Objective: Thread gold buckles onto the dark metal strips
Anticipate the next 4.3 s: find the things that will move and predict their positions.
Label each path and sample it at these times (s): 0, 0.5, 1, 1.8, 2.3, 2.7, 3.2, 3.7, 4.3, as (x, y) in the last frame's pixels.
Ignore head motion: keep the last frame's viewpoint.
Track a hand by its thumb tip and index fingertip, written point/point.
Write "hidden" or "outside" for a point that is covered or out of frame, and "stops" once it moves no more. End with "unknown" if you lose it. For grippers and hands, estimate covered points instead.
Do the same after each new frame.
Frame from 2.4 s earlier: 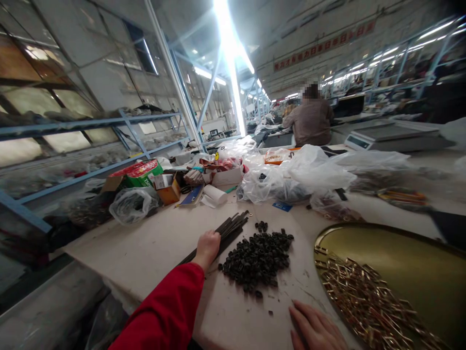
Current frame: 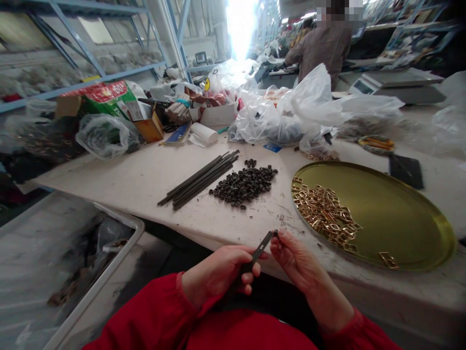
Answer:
dark slotted strip: (253, 259) (249, 272) (252, 250) (254, 247) (255, 245) (259, 256) (264, 254) (271, 234) (272, 226)
small black loop: (275, 233) (273, 236) (279, 234) (268, 243) (267, 241) (266, 251) (271, 250) (266, 237) (267, 230)
gold buckle: hidden hidden hidden hidden hidden hidden hidden (333, 214) (296, 232)
left hand: (253, 264)/(269, 256) (255, 261)/(268, 261) (244, 259)/(255, 255) (244, 254)/(251, 244) (253, 251)/(256, 263) (253, 258)/(252, 274) (263, 257)/(260, 270) (270, 237)/(269, 248) (275, 234)/(273, 240)
right hand: (279, 234)/(280, 233) (273, 236)/(272, 233) (278, 232)/(278, 230) (269, 241)/(267, 237) (270, 241)/(271, 244) (266, 249)/(269, 252) (273, 251)/(270, 247) (328, 217)/(326, 218) (296, 232)/(297, 239)

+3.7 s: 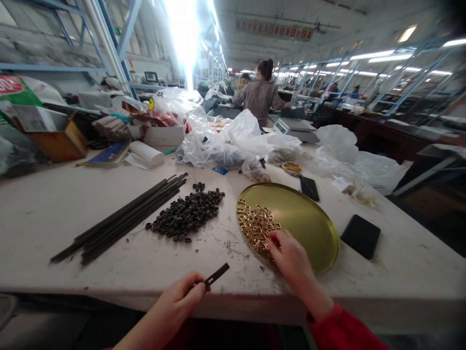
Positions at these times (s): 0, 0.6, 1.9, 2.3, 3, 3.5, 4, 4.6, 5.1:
dark slotted strip: (212, 279) (209, 273) (193, 289) (189, 288) (189, 296) (193, 299) (192, 306) (197, 305) (191, 310)
gold buckle: (268, 239) (236, 271) (200, 304) (195, 302) (198, 308) (201, 302) (200, 309) stops
left hand: (209, 285)/(210, 298) (211, 284)/(210, 291) (196, 298)/(194, 306) (193, 299)/(193, 307) (192, 307)/(191, 318) (197, 309)/(197, 322) (201, 314)/(201, 325) (197, 313)/(200, 329) (197, 319)/(200, 322)
right hand: (265, 243)/(264, 244) (235, 272)/(238, 278) (192, 310)/(198, 323) (194, 304)/(200, 292) (200, 313)/(198, 317) (203, 308)/(202, 312) (203, 312)/(199, 316) (206, 303)/(209, 293) (199, 308)/(196, 305)

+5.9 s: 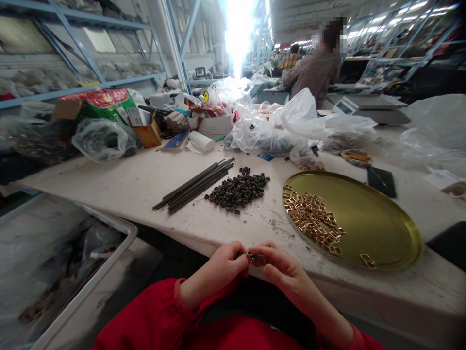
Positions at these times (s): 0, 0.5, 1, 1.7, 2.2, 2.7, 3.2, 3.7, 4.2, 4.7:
dark slotted strip: (248, 257) (252, 258) (250, 259) (250, 260) (248, 258) (248, 254) (246, 251) (240, 261) (221, 226) (234, 232)
small black loop: hidden hidden hidden hidden hidden hidden hidden hidden (234, 208) (239, 229)
left hand: (252, 257)/(249, 265) (256, 259)/(255, 267) (254, 260)/(255, 269) (256, 264)/(257, 272) (251, 260)/(257, 259) (250, 256)/(251, 238) (245, 257)/(249, 232) (251, 264)/(260, 265) (228, 223)/(226, 234) (233, 232)/(236, 240)
right hand: (264, 263)/(250, 257) (261, 265)/(257, 264) (259, 262)/(262, 260) (262, 264)/(257, 265) (261, 269)/(252, 257) (261, 261)/(253, 253) (259, 259)/(254, 248) (251, 250)/(247, 241) (236, 209)/(233, 212) (241, 226)/(242, 232)

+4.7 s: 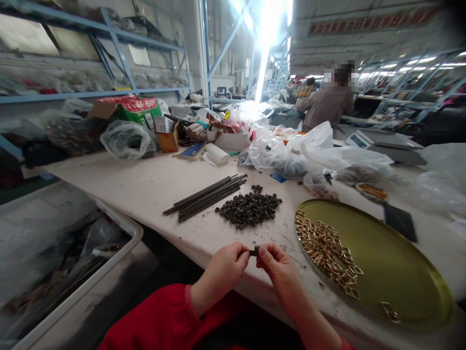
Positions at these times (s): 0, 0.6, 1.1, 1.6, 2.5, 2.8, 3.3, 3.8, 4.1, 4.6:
dark slotted strip: (250, 253) (267, 348) outside outside (248, 259) (248, 248) (251, 251) (262, 271) (260, 265) (257, 252)
gold buckle: hidden hidden hidden hidden (266, 262) (268, 264) (271, 268) (274, 273) (272, 268) (270, 258)
small black loop: (256, 251) (274, 325) outside outside (255, 264) (253, 256) (259, 265) (265, 276) (264, 270) (262, 258)
left hand: (250, 253)/(252, 262) (263, 341)/(265, 346) outside outside/(284, 324) (252, 267)/(256, 265) (251, 254)/(256, 255) (251, 250)/(261, 245) (266, 275)/(261, 289) (261, 269)/(259, 282) (258, 254)/(253, 266)
right hand: (260, 249)/(259, 254) outside/(281, 345) outside outside (258, 258)/(259, 264) (254, 253)/(252, 256) (255, 251)/(248, 245) (269, 271)/(260, 260) (272, 266)/(263, 257) (274, 249)/(267, 255)

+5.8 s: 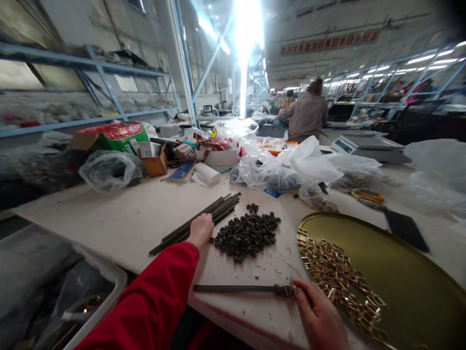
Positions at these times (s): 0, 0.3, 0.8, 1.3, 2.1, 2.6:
dark slotted strip: (216, 220) (216, 219) (219, 222) (232, 276) (249, 318) (251, 322)
left hand: (212, 224)/(210, 222) (213, 226)/(211, 224) (212, 229)/(214, 226) (223, 283)/(229, 269) (245, 329)/(254, 317) (246, 337)/(253, 330)
right hand: (298, 290)/(292, 283) (297, 293)/(291, 286) (283, 246)/(281, 243) (273, 248)/(276, 253) (288, 281)/(284, 282) (278, 294)/(277, 289)

